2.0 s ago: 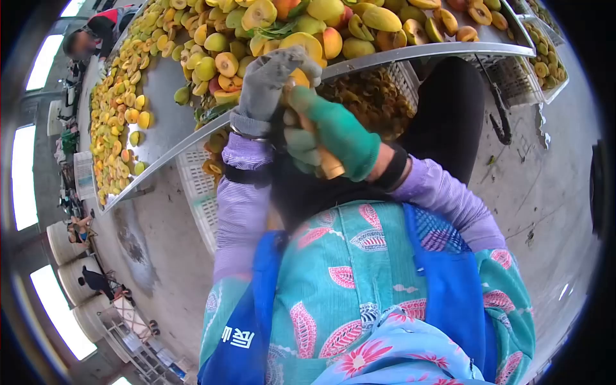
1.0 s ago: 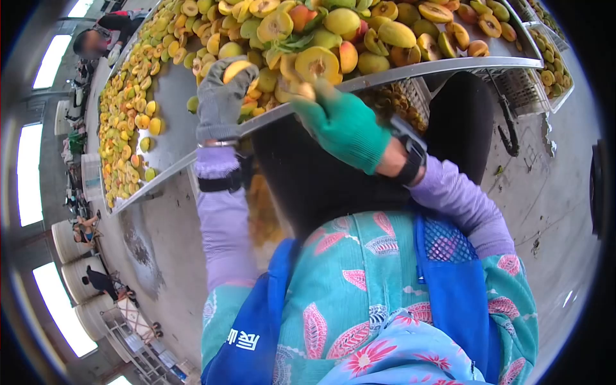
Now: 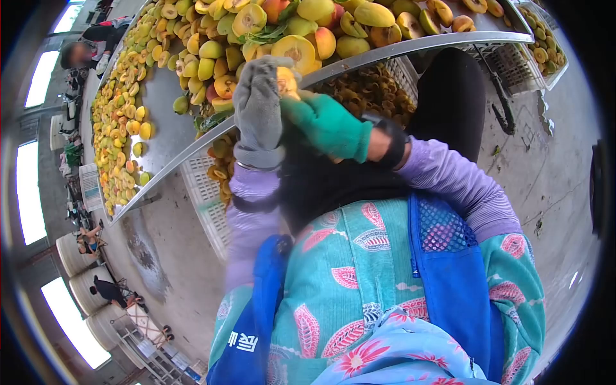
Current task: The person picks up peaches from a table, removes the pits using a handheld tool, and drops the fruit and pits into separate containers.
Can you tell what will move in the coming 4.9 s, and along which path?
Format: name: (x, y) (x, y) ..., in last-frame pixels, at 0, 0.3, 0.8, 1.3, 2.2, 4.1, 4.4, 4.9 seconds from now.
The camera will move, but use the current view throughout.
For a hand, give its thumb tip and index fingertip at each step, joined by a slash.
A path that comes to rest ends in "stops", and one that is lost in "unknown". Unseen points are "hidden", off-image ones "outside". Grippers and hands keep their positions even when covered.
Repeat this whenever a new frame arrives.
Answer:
wooden-handled pitting tool: (296, 98) (316, 132) (344, 140) (261, 91) (308, 128) (272, 86) (279, 83) (286, 74)
yellow peach half: (285, 83) (289, 77) (187, 175) hidden hidden hidden hidden hidden
orange-yellow peach half: (226, 86) (226, 86) (224, 86) (250, 79) (287, 73) hidden hidden hidden
yellow-green peach half: hidden hidden hidden hidden (216, 101) (254, 80) (263, 69) (271, 53)
left hand: (264, 66)/(280, 61) (273, 54)/(299, 65) (219, 89)/(205, 91) (243, 82)/(238, 68) (277, 50)/(295, 57) (248, 83)/(244, 69) (245, 63)/(260, 55) (254, 54)/(266, 43)
right hand: (281, 100)/(279, 113) (290, 89)/(289, 120) (326, 105)/(326, 121) (254, 100)/(278, 97) (284, 82)/(277, 118) (264, 92)/(281, 94) (269, 85)/(281, 92) (277, 68)/(276, 84)

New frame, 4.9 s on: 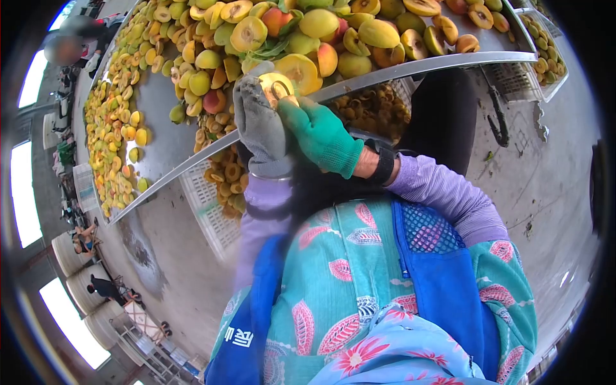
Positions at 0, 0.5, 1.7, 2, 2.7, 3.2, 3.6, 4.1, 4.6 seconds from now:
wooden-handled pitting tool: (289, 102) (309, 156) (316, 148) (323, 142) (260, 113) (276, 105) (286, 105) (286, 107) (313, 139)
yellow-green peach half: (276, 90) (281, 91) (288, 105) (239, 135) hidden hidden hidden hidden hidden
red-skinned peach half: (214, 101) (214, 101) (214, 101) (214, 101) (235, 105) (260, 95) (278, 91) (277, 95) (273, 82)
left hand: (256, 82)/(268, 68) (256, 71)/(271, 72) (275, 68)/(298, 79) (247, 124)/(250, 121) (238, 108)/(227, 85) (265, 89)/(254, 75) (261, 78)/(272, 69) (248, 71)/(272, 67) (243, 64)/(277, 63)
right hand: (281, 99)/(278, 110) (277, 104)/(275, 134) (287, 108)/(290, 144) (311, 100)/(312, 141) (255, 122)/(271, 119) (267, 108)/(276, 121) (271, 114)/(281, 120) (274, 119)/(285, 116) (288, 94)/(286, 131)

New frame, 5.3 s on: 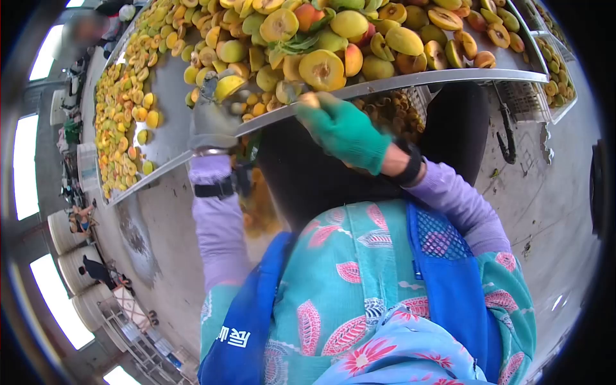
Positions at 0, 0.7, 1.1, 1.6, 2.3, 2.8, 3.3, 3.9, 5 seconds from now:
wooden-handled pitting tool: (310, 101) (304, 103) (314, 108) (330, 157) (370, 139) (338, 136) (316, 108) (310, 112) (356, 138)
yellow-green peach half: (229, 88) (291, 93) (306, 92) (316, 95) hidden hidden hidden hidden hidden
yellow peach half: hidden (242, 74) (242, 74) (242, 74) (242, 74) (238, 83) (282, 95) (298, 104) (227, 166)
left hand: (209, 76)/(231, 75) (264, 70)/(300, 78) (290, 75)/(306, 74) (323, 83)/(322, 75) (214, 127)/(220, 127) (244, 93)/(245, 79) (259, 77)/(287, 71) (272, 80)/(300, 85) (241, 161)/(236, 160)
right hand: (299, 107)/(306, 117) (299, 115)/(313, 113) (303, 111)/(305, 122) (304, 104)/(298, 134) (356, 106)/(349, 123) (315, 101)/(316, 122) (311, 124)/(326, 112) (304, 127)/(321, 118) (348, 105)/(339, 124)

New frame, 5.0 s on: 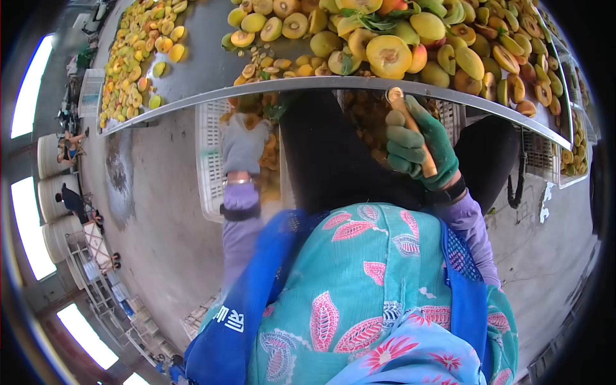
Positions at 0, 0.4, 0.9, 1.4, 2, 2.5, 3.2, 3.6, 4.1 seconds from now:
wooden-handled pitting tool: (412, 133) (398, 122) (364, 83) (373, 81) (377, 87) (398, 143) (393, 145) (345, 87) (359, 93)
yellow peach half: (243, 38) (243, 38) (275, 47) (360, 65) (373, 71) (389, 76) hidden hidden hidden
green-skinned peach half: (228, 41) (228, 41) (228, 41) (228, 41) (228, 41) (228, 41) (282, 51) (334, 67) (374, 77)
green leaf: (276, 112) (344, 110) hidden hidden hidden hidden hidden hidden hidden
left hand: (265, 118)/(258, 116) (328, 128)/(339, 93) (277, 45)/(270, 33) (344, 34)/(363, 40) (374, 43)/(385, 56) (393, 47)/(400, 71) (242, 56)/(233, 53) (298, 47)/(324, 43) (343, 48)/(360, 53)
right hand: (413, 98)/(401, 113) (403, 86)/(385, 109) (356, 87)/(355, 98) (364, 93)/(376, 95) (370, 86)/(355, 96) (395, 89)/(382, 119) (389, 108)/(379, 133) (337, 99)/(341, 95) (350, 100)/(349, 99)

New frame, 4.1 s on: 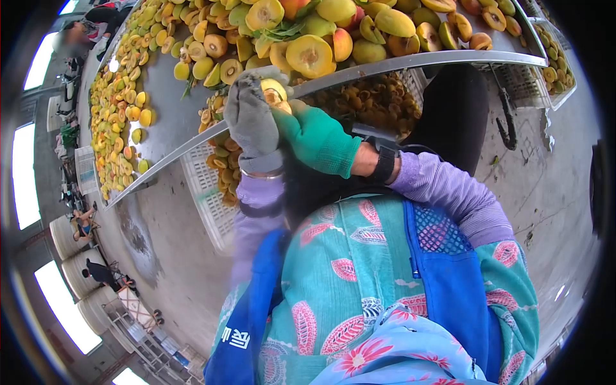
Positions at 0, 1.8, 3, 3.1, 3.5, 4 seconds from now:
wooden-handled pitting tool: (283, 108) (312, 106) (303, 96) (301, 97) (299, 100) (326, 132)
yellow-green peach half: (230, 70) (278, 80) (288, 91) (288, 90) (294, 84) (321, 70)
left hand: (247, 78)/(270, 71) (288, 97)/(283, 71) (261, 77)/(285, 64) (261, 76)/(284, 65) (265, 64)/(286, 60) (312, 37)/(330, 52)
right hand: (273, 120)/(280, 115) (290, 69)/(290, 93) (298, 108)/(305, 103) (294, 114)/(298, 101) (289, 105)/(297, 110) (308, 80)/(303, 115)

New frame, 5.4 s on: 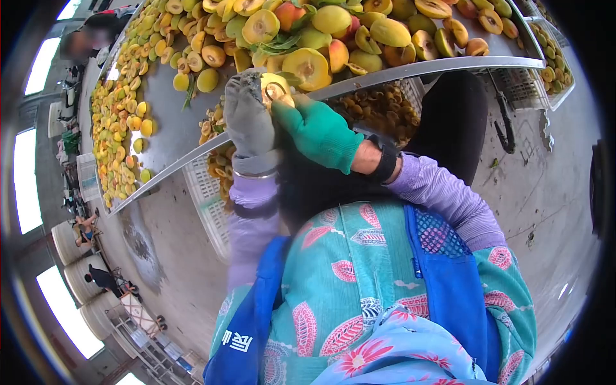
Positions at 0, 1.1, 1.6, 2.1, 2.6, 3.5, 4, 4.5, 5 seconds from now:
wooden-handled pitting tool: (285, 101) (302, 95) (317, 154) (335, 155) (332, 130) (371, 134) (340, 153) (324, 133) (281, 112)
yellow-green peach half: (274, 90) (295, 82) (301, 86) (307, 91) (313, 73) (272, 98) hidden hidden hidden
left hand: (261, 82)/(261, 72) (289, 76)/(290, 67) (295, 60)/(300, 60) (303, 80)/(315, 68) (306, 59)/(314, 60) (227, 85)/(278, 69) (258, 79)/(244, 69) (259, 83)/(250, 73) (214, 104)/(247, 77)
right hand: (276, 113)/(288, 112) (292, 95)/(303, 118) (298, 90)/(287, 117) (296, 100)/(303, 131) (309, 80)/(302, 113) (359, 95)/(352, 119) (320, 114)/(319, 139) (302, 101)/(305, 122) (279, 121)/(295, 114)

